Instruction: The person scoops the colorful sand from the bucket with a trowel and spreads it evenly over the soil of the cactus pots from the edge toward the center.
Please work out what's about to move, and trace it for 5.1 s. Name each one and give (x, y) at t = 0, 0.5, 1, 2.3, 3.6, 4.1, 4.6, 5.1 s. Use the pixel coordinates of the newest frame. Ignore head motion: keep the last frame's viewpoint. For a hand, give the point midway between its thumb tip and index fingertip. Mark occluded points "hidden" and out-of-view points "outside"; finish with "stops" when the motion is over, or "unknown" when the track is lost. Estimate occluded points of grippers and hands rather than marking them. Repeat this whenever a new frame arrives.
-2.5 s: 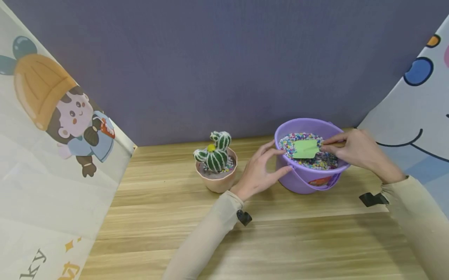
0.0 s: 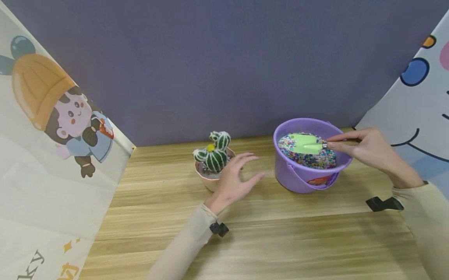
green trowel with wooden handle: (314, 145) (303, 149) (292, 152) (262, 157) (249, 161) stops
left hand: (264, 167) (249, 171) (226, 174) (204, 167) (207, 170) stops
right hand: (332, 144) (322, 148) (309, 150) (274, 155) (259, 158) (258, 158) stops

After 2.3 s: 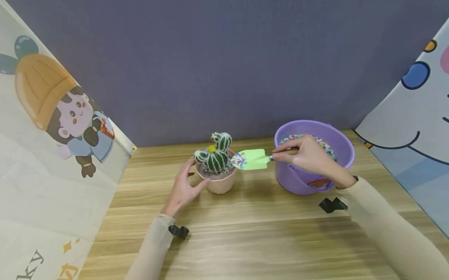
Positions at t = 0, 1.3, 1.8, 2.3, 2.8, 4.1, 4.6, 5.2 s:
green trowel with wooden handle: (263, 159) (251, 162) stops
right hand: (276, 157) (260, 159) (259, 160) stops

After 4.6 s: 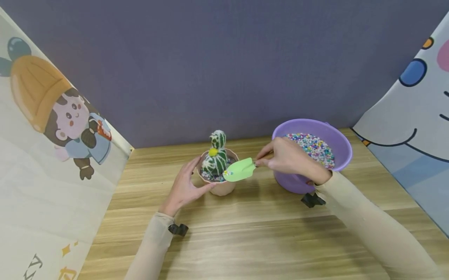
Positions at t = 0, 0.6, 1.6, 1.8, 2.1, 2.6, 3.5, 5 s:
green trowel with wooden handle: (250, 166) (251, 165) (252, 167) (252, 166) (253, 164) (256, 162) (273, 153) (315, 142)
left hand: (209, 170) (209, 171) (208, 171) (208, 172) (208, 171) (205, 168) (221, 161) (279, 158)
right hand: (258, 163) (259, 163) (260, 163) (260, 163) (262, 162) (266, 160) (287, 150) (333, 141)

